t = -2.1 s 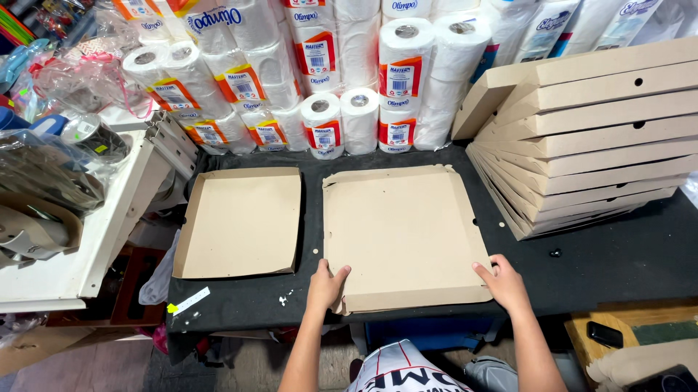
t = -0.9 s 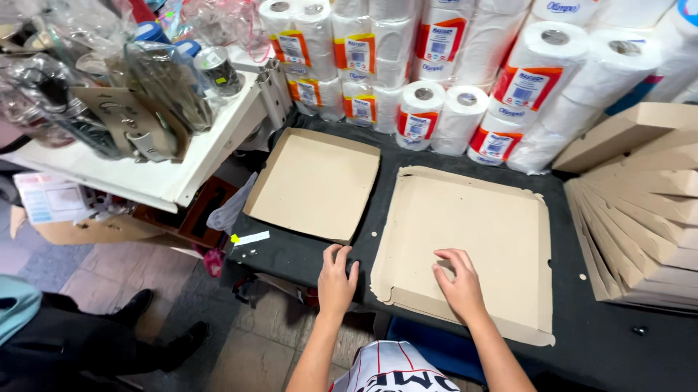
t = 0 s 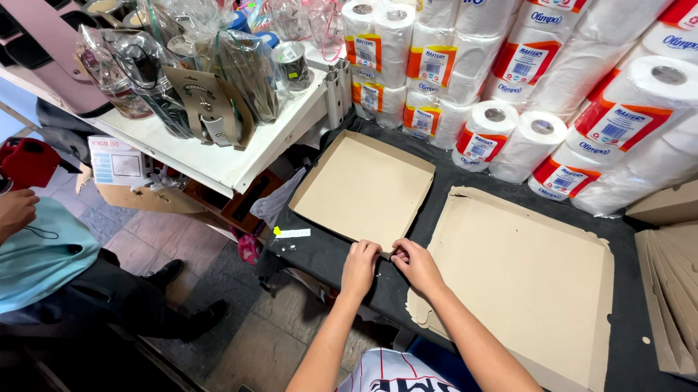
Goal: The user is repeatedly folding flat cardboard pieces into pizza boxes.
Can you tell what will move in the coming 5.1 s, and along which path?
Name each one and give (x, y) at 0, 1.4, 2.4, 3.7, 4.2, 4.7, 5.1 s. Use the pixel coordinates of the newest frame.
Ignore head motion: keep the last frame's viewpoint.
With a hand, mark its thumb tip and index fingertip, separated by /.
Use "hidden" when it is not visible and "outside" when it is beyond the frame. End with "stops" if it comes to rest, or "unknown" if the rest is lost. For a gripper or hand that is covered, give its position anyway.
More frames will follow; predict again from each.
brown cardboard pizza box tray: (364, 189) (511, 261) (515, 267) (514, 272) (523, 285) (512, 282) (515, 277)
left hand: (378, 256)/(379, 254) (530, 344)/(525, 343) (451, 319)/(457, 310) (492, 349)/(488, 352) (461, 319)/(459, 313) (435, 325)/(440, 327) (442, 338)/(449, 340)
right hand: (394, 260)/(392, 248) (522, 361)/(533, 355) (581, 367)/(581, 365) (518, 355)/(555, 339) (578, 379)/(601, 351) (602, 352)/(620, 331) (597, 353)/(610, 340)

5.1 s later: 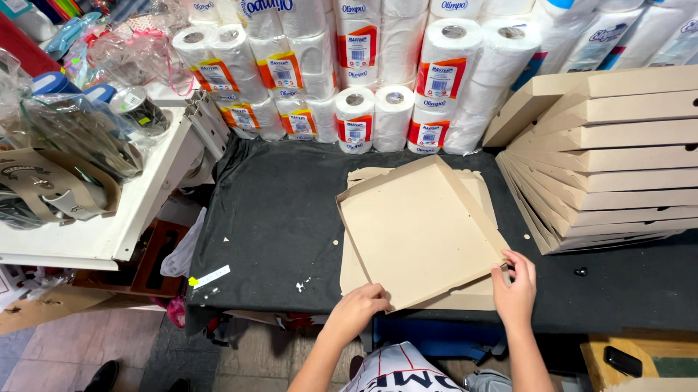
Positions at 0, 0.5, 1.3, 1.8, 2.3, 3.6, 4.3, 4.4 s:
brown cardboard pizza box tray: (420, 233) (426, 233) (429, 255) (435, 253) (421, 232) (425, 239) (415, 251) (415, 253)
left hand: (381, 314)/(387, 312) (393, 305)/(396, 307) (374, 298)/(379, 295) (359, 296)/(371, 298) (396, 312)/(397, 310) (402, 337)/(401, 313) (396, 315)/(401, 315) (398, 317)/(398, 307)
right hand: (497, 267)/(502, 252) (452, 295)/(446, 286) (484, 284)/(484, 295) (504, 276)/(499, 268) (461, 299)/(451, 284) (449, 320)/(441, 307) (486, 290)/(483, 286) (490, 288)/(487, 286)

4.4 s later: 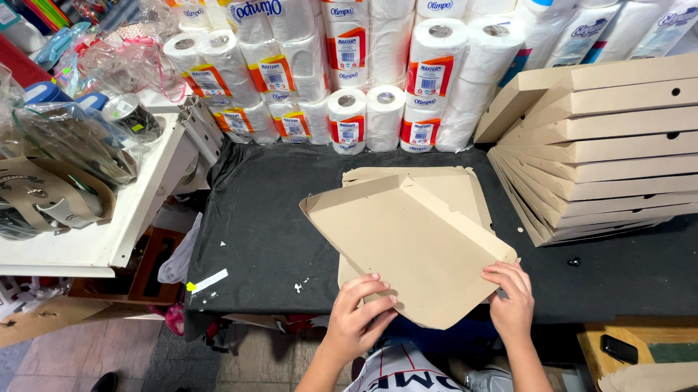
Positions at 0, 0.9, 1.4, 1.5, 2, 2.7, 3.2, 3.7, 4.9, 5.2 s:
brown cardboard pizza box tray: (410, 248) (466, 320) (428, 208) (422, 208) (417, 230) (414, 237) stops
left hand: (395, 310)/(395, 300) (334, 280)/(346, 267) (344, 265)/(318, 276) (347, 262)/(327, 263) (354, 252)/(338, 257) (360, 263)/(342, 262) (353, 263)/(335, 253) (354, 262)/(349, 243) (383, 205)/(361, 190) (383, 206)/(361, 192)
right hand: (486, 281)/(483, 278) (528, 290)/(514, 271) (505, 256)/(508, 242) (503, 248)/(507, 236) (478, 247)/(492, 229) (476, 255)/(495, 246) (479, 282)/(496, 247) (472, 284)/(482, 257) (443, 212)/(452, 196) (443, 215)/(453, 199)

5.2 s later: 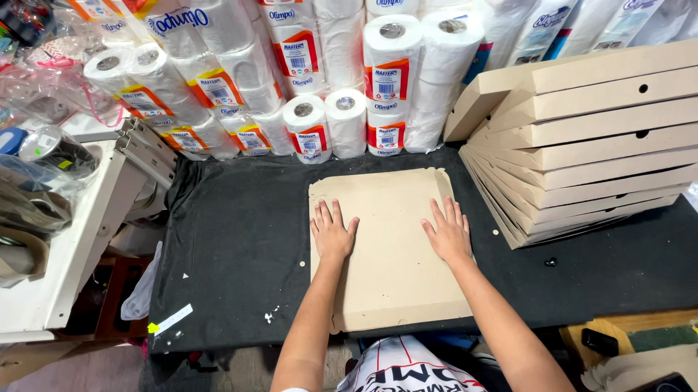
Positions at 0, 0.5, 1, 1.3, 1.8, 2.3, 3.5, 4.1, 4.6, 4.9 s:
brown cardboard pizza box tray: (390, 246) (412, 249) (432, 323) stops
brown cardboard pizza box tray: (476, 105) (476, 105) (476, 105) (476, 105) (502, 84) (568, 31) (388, 225) (379, 249) stops
left hand: (358, 216)/(335, 202) (357, 214)/(335, 198) (375, 210)/(366, 189) (433, 168)/(426, 136) (485, 118)/(474, 68) (482, 74)/(468, 51) (291, 285)/(280, 269) (305, 316)/(321, 295) (399, 318)/(398, 304) (426, 311)/(431, 306)
right hand: (422, 220)/(432, 201) (423, 219)/(431, 200) (433, 231)/(438, 212) (440, 209)/(444, 190) (460, 162)/(469, 141) (464, 171)/(470, 148) (479, 230)/(456, 225) (462, 293)/(450, 275) (450, 296)/(457, 281) (442, 296)/(454, 282)

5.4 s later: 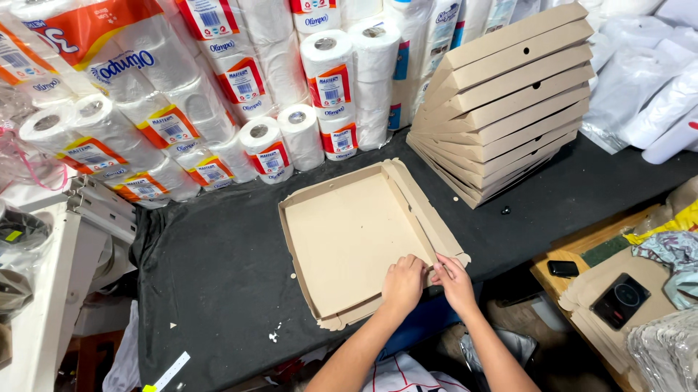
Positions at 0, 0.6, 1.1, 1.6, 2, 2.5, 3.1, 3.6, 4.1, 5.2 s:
brown cardboard pizza box tray: (357, 238) (359, 238) (374, 238) (378, 236) (378, 237) (379, 238) (392, 235) (385, 235) (378, 224) (385, 223)
left hand: (423, 270)/(422, 271) (428, 263)/(423, 264) (407, 291)/(400, 287) (387, 333)/(383, 314) (382, 319)/(399, 317) (404, 310)/(397, 310) (318, 308)/(334, 278) (352, 314)/(353, 307) (394, 297)/(388, 307) (416, 291)/(409, 289)
right hand: (436, 263)/(435, 253) (433, 267)/(435, 251) (461, 254)/(453, 249) (466, 229)/(468, 214) (454, 241)/(463, 217) (435, 265)/(430, 261) (459, 247)/(449, 242) (438, 213)/(435, 198) (427, 262)/(413, 255) (435, 273)/(434, 273)

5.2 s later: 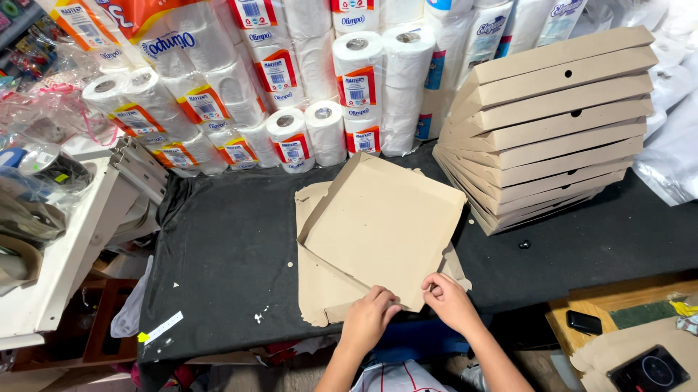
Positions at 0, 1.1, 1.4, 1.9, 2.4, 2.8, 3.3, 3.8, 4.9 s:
brown cardboard pizza box tray: (384, 232) (383, 236) (391, 241) (396, 244) (394, 243) (394, 246) (396, 247) (377, 264) (395, 202)
left hand: (399, 307)/(393, 303) (342, 316)/(348, 312) (381, 326)/(382, 328) (394, 328)/(396, 326) (404, 340)/(394, 320) (389, 329)/(388, 330) (368, 312)/(374, 316) (357, 321)/(346, 315) (304, 301)/(313, 278)
right hand: (425, 293)/(424, 293) (460, 243)/(457, 237) (440, 264)/(438, 261) (418, 293)/(420, 299) (422, 322)/(418, 298) (448, 296)/(449, 301) (457, 288)/(455, 281) (461, 274)/(462, 267) (464, 247)/(465, 225)

